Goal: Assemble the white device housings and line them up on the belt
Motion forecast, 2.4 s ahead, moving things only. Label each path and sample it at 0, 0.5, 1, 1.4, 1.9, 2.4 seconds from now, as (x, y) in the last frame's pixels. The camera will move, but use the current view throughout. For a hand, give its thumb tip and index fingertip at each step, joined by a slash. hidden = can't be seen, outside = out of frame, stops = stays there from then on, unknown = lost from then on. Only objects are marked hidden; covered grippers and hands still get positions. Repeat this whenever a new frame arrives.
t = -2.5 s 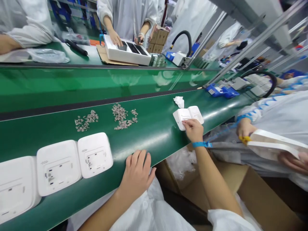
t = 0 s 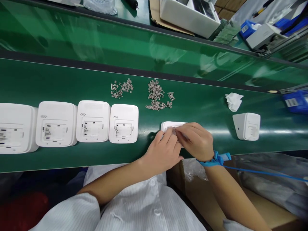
white device housing: (172, 133) (172, 134) (173, 134) (173, 133) (172, 136) (156, 131)
right hand: (178, 131)/(175, 130) (179, 130)/(174, 129) (178, 125)/(177, 123) (175, 126)/(173, 124) (171, 126)/(177, 125) (151, 130)/(158, 124)

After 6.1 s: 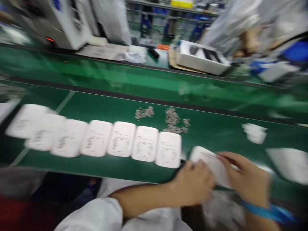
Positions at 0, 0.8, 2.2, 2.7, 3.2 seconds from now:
white device housing: (209, 166) (205, 165) stops
left hand: (209, 189)/(202, 174) (216, 194)/(210, 176) (213, 183)/(211, 168) (210, 181)/(209, 169) (214, 186)/(210, 170)
right hand: (223, 158)/(219, 157) (211, 159)/(208, 162) (214, 161)/(210, 163) (212, 164)/(207, 163) (212, 161)/(209, 158)

